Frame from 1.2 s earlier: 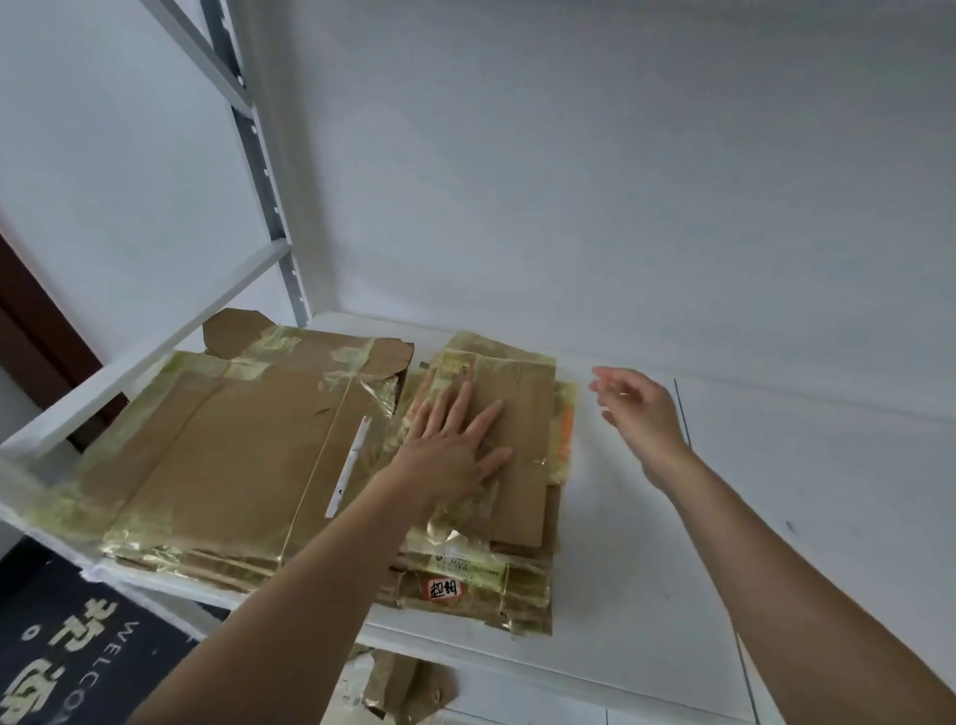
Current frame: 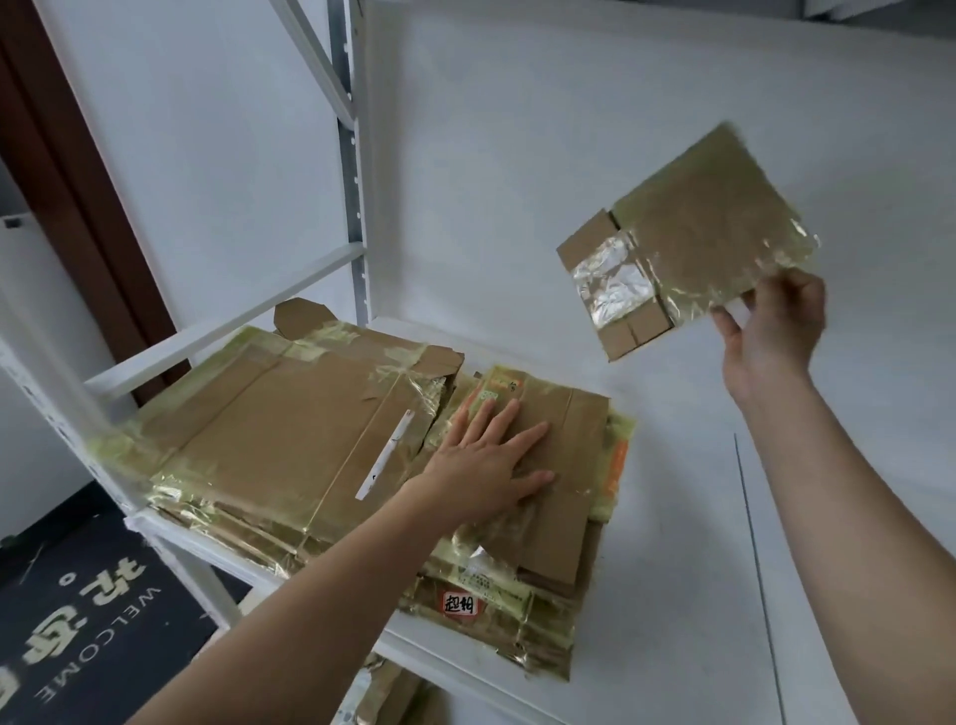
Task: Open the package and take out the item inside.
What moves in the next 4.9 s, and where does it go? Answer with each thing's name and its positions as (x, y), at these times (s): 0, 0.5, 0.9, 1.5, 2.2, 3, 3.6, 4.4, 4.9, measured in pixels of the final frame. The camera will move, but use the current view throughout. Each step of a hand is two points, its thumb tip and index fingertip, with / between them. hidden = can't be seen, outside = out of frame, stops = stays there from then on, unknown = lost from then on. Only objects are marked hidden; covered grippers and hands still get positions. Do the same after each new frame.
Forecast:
small flattened taped cardboard box: (687, 242) (524, 448) (527, 457) (530, 460) (524, 468) (536, 438) (547, 435) stops
left hand: (550, 474)/(544, 419) (439, 376)/(454, 407) (482, 423)/(452, 406) (518, 468)/(454, 405) (508, 469)/(507, 423) (481, 434)/(494, 412) (297, 493)/(324, 444) (286, 511)/(328, 462) (281, 506)/(311, 439)
right hand: (759, 272)/(765, 274) (628, 427)/(622, 448) (577, 442)/(627, 445) (592, 468)/(617, 440) (547, 458)/(562, 428) (566, 434)/(568, 446) (308, 502)/(357, 459) (340, 567)/(362, 486) (315, 519)/(352, 491)

